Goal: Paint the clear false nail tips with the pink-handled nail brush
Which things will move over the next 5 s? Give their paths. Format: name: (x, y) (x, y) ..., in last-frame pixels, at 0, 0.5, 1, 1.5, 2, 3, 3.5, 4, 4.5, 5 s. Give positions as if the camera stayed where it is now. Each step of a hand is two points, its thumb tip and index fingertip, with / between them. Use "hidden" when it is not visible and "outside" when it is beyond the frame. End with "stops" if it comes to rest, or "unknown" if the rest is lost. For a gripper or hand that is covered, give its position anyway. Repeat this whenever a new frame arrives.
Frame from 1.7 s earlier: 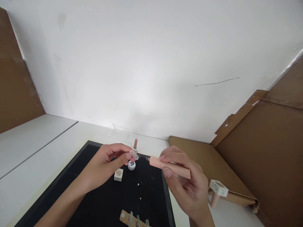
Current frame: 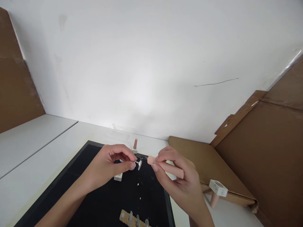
pink-handled nail brush: (163, 166) (161, 167) (161, 176) (165, 167) (162, 166) (160, 168) (161, 167) (162, 166) (164, 178) (161, 172)
clear false nail tip on stand: (140, 165) (139, 163) (137, 163) (136, 164) (136, 165) (137, 159) (135, 159) (136, 160) (136, 161) (137, 164)
right hand: (156, 161)/(158, 166) (154, 162)/(155, 167) (153, 173)/(153, 177) (158, 163)/(158, 165) (155, 163)/(155, 166) (152, 164)/(154, 167) (153, 163)/(155, 166) (154, 160)/(156, 164) (154, 175)/(157, 177) (152, 168)/(153, 171)

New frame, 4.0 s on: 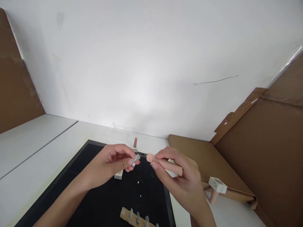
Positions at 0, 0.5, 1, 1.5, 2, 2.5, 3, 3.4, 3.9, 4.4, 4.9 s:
pink-handled nail brush: (162, 163) (164, 175) (161, 169) (162, 167) (167, 167) (161, 170) (162, 166) (167, 165) (162, 173) (163, 170) (163, 168)
clear false nail tip on stand: (136, 158) (136, 159) (137, 162) (137, 167) (137, 164) (140, 162) (139, 168) (139, 167) (141, 165) (141, 169) (141, 173)
left hand: (137, 158)/(138, 163) (135, 158)/(137, 160) (135, 160)/(138, 163) (135, 162)/(138, 165) (133, 159)/(137, 163) (136, 160)/(138, 163) (135, 163)/(139, 167) (134, 163)/(138, 167) (136, 166)/(138, 167) (136, 169)/(138, 170) (136, 171)/(135, 172)
right hand: (154, 158)/(157, 161) (155, 172)/(157, 174) (153, 166)/(154, 169) (155, 162)/(156, 165) (158, 162)/(159, 165) (153, 166)/(154, 171) (155, 162)/(155, 167) (159, 160)/(160, 163) (153, 168)/(155, 175) (154, 165)/(156, 171) (155, 163)/(157, 168)

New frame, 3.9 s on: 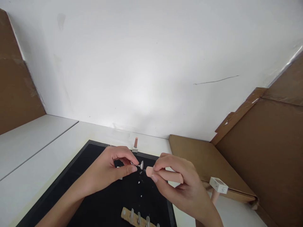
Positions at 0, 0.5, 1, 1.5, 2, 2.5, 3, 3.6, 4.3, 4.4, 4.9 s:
pink-handled nail brush: (162, 174) (163, 171) (163, 170) (172, 169) (162, 172) (163, 169) (169, 165) (161, 170) (163, 167) (163, 167) (165, 166)
clear false nail tip on stand: (142, 166) (142, 170) (141, 174) (137, 165) (137, 165) (136, 166) (138, 162) (139, 160) (137, 161) stops
left hand: (136, 167)/(139, 168) (137, 170)/(138, 171) (136, 172)/(135, 173) (134, 164)/(135, 164) (135, 166)/(136, 165) (135, 167)/(136, 166) (136, 162)/(138, 163) stops
right hand: (154, 169)/(155, 176) (154, 166)/(157, 172) (155, 164)/(157, 169) (162, 162)/(165, 166) (154, 168)/(155, 170) (155, 164)/(157, 168) (161, 158)/(164, 164) (152, 163)/(154, 169) (156, 161)/(158, 166) (155, 160)/(158, 165) (157, 158)/(160, 164)

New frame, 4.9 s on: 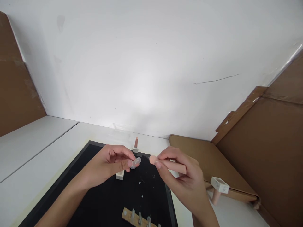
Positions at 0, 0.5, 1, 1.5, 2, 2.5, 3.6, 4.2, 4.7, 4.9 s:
pink-handled nail brush: (166, 164) (161, 173) (163, 163) (200, 168) (214, 171) (225, 176) (214, 176) (216, 179) stops
clear false nail tip on stand: (137, 161) (137, 166) (137, 168) (145, 177) (128, 196) (126, 212) (124, 213) stops
left hand: (135, 161)/(139, 163) (135, 161)/(137, 163) (135, 162)/(139, 164) (146, 176)/(145, 175) (131, 202)/(126, 200) (129, 213)/(126, 211) (125, 226)/(135, 198) (125, 219)/(138, 200) (125, 217)/(137, 197) (126, 217)/(136, 196)
right hand: (157, 157)/(161, 162) (152, 168)/(155, 174) (156, 158)/(157, 164) (189, 161)/(192, 166) (198, 162)/(206, 168) (205, 163)/(215, 171) (197, 167)/(207, 176) (198, 168)/(209, 178) stops

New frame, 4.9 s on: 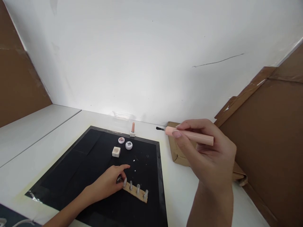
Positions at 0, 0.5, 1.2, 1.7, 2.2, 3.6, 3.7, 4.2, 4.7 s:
pink-handled nail brush: (186, 135) (185, 134) (183, 131) (171, 124) (146, 124) (167, 118) stops
clear false nail tip on stand: (125, 182) (125, 181) (129, 147) (138, 136) (131, 129) (145, 158) (144, 158) (140, 162) (138, 162)
left hand: (121, 182)/(131, 168) (122, 183)/(131, 166) (130, 149)/(132, 138) (136, 136)/(139, 125) (130, 132)/(134, 121) (143, 162)/(148, 153) (141, 163)/(148, 154) (136, 164)/(146, 160) (135, 167)/(147, 158)
right hand: (173, 130)/(178, 132) (174, 129)/(178, 133) (174, 127)/(178, 130) (159, 126)/(153, 120) (134, 137)/(133, 130) (158, 122)/(156, 119) stops

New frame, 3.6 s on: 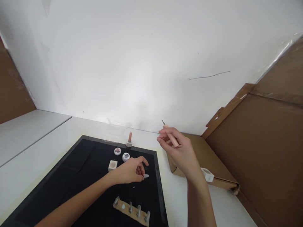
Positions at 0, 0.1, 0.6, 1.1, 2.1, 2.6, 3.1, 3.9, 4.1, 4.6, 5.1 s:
pink-handled nail brush: (170, 134) (169, 134) (169, 133) (169, 135) (170, 140) (159, 160) (152, 160) (147, 158) (146, 159) (146, 159) (148, 159)
clear false nail tip on stand: (145, 176) (144, 175) (139, 179) (137, 180) (135, 178) stops
square white gel polish bottle: (113, 166) (113, 166) (113, 166) (113, 166) (123, 145) (116, 135) (118, 137) (118, 139) stops
left hand: (143, 179)/(148, 167) (140, 179)/(147, 168) (134, 180)/(145, 175) (134, 184)/(146, 173) (122, 148)/(126, 140) (113, 130)/(121, 124) (114, 131)/(122, 125) (116, 133)/(122, 129) (116, 134)/(122, 130) stops
right hand: (160, 138)/(158, 134) (160, 139)/(158, 135) (162, 139)/(158, 135) (160, 139)/(157, 136) (161, 139)/(152, 136) (150, 157)/(140, 145) (146, 157)/(143, 155) (142, 155)/(136, 156) (142, 156)/(136, 156) (143, 157)/(137, 156) (145, 157)/(138, 158)

